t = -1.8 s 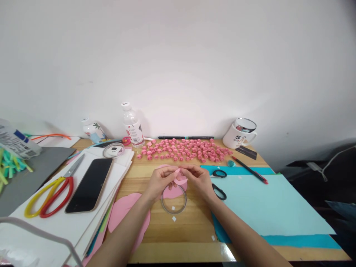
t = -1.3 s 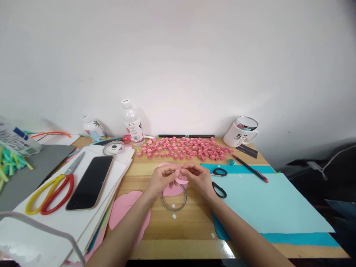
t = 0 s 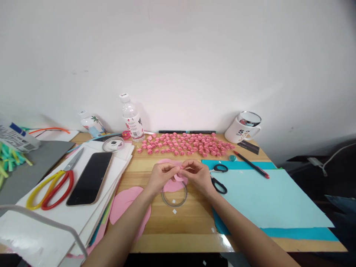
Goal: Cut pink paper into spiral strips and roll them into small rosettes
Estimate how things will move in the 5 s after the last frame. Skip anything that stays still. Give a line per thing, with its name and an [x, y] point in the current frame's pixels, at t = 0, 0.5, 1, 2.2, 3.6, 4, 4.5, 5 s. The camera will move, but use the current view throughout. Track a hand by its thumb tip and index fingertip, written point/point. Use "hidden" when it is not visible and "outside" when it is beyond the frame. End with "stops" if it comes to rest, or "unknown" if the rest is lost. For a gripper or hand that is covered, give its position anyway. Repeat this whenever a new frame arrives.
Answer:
pink paper spiral rosette: [179, 174] [179, 171] [178, 168] [181, 170] [178, 168] stops
left hand: [181, 168]/[182, 172] [181, 168]/[180, 169] [177, 164]/[177, 163] [181, 171]/[181, 169] [178, 165]/[178, 165] stops
right hand: [180, 171]/[183, 168] [177, 175]/[180, 169] [178, 171]/[177, 164] [181, 168]/[183, 166] [178, 173]/[177, 173] [181, 166]/[182, 166] [181, 165]/[179, 167] [180, 166]/[179, 167]

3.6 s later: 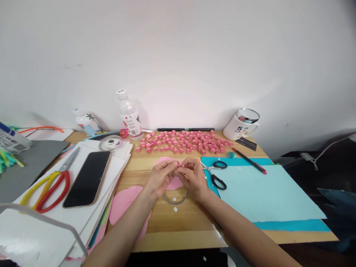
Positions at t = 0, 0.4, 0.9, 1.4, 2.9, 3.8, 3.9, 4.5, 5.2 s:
pink paper spiral rosette: [179, 166] [179, 165] [179, 162] [179, 164] [180, 163] [179, 165] [179, 165] [173, 158] [168, 157]
thin tape roll: [175, 190] [175, 190] [175, 190] [175, 190] [175, 190] [175, 190] [175, 190] [175, 189] [175, 172]
left hand: [179, 164]/[179, 163] [179, 163]/[179, 162] [179, 163]/[177, 160] [180, 164]/[179, 161] [180, 167]/[179, 156] [179, 167]/[180, 162] [180, 166]/[181, 162] [174, 161]/[174, 154] [167, 161]/[169, 153]
right hand: [178, 172]/[177, 171] [181, 164]/[182, 164] [181, 164]/[179, 165] [180, 165]/[179, 165] [181, 166]/[180, 167] [180, 168]/[179, 170] [180, 168]/[179, 170] [179, 171]/[180, 172] [185, 164]/[182, 167]

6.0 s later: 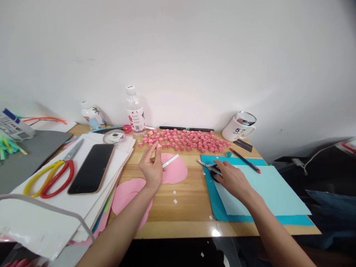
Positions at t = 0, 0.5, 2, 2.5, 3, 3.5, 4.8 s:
pink paper spiral rosette: [159, 146] [161, 148] [160, 149] [166, 151] [172, 154] [176, 156] [177, 156]
thin tape roll: [169, 162] [169, 162] [169, 163] [170, 163] [171, 170] stops
black-handled scissors: [212, 169] [194, 179] [184, 176] [197, 167] [212, 171] stops
left hand: [160, 148]/[157, 141] [161, 151]/[160, 142] [160, 152]/[160, 144] [164, 154]/[166, 146] [171, 157]/[176, 152] [178, 157]/[180, 155] [179, 157]/[180, 154]
right hand: [221, 173]/[215, 162] [183, 177]/[184, 163] [179, 178]/[183, 172] [194, 165]/[197, 164] [220, 175]/[208, 167] [206, 161]/[204, 164] [205, 158]/[207, 163]

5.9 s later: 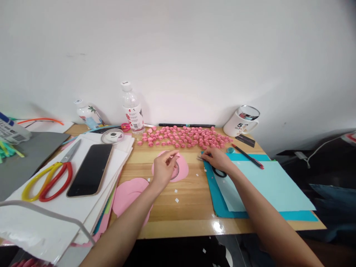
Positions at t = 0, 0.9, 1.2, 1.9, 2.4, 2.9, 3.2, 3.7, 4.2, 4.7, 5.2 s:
right hand: [203, 156]/[204, 161] [203, 157]/[204, 161] [203, 157]/[204, 162] [204, 157]/[205, 160] [202, 160]/[202, 162] [202, 158]/[202, 162] [202, 159]/[204, 165] [194, 158]/[193, 158] [185, 158]/[183, 160] [187, 154]/[182, 155] [188, 152]/[180, 154]

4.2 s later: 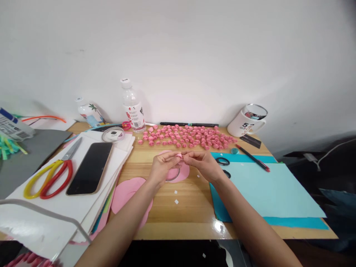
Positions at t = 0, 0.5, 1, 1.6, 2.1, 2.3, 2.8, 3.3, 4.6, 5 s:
pink paper spiral rosette: [180, 156] [182, 156] [179, 154] [177, 152] [179, 154] [178, 153] [180, 155] [181, 155] [176, 154] [171, 151]
left hand: [183, 158]/[181, 154] [183, 157]/[181, 154] [182, 156]/[181, 154] [179, 155]/[177, 152] [181, 154]/[179, 151] [180, 155]/[179, 151] [184, 157]/[181, 154] [184, 157]/[181, 153] [179, 156]/[179, 155] [172, 151]/[172, 150]
right hand: [185, 159]/[183, 161] [187, 154]/[182, 155] [189, 153]/[180, 155] [185, 156]/[178, 154] [189, 153]/[184, 150] [190, 153]/[182, 152] [185, 156]/[183, 156] [183, 158]/[183, 156] [188, 164]/[179, 159] [188, 161]/[172, 153]

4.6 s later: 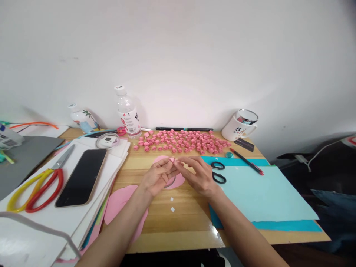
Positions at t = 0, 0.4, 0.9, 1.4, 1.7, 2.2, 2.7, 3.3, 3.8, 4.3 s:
left hand: [175, 162]/[175, 161] [168, 158]/[168, 156] [173, 160]/[172, 156] [176, 162]/[175, 159] [177, 163]/[175, 159] [175, 162]/[174, 159] [175, 163]/[175, 160] [178, 163]/[178, 163] stops
right hand: [184, 170]/[174, 165] [184, 167]/[168, 159] [184, 163]/[179, 159] [182, 165]/[176, 162] [181, 166]/[176, 162] [183, 166]/[178, 163] [183, 165]/[178, 163] [182, 165]/[179, 164] stops

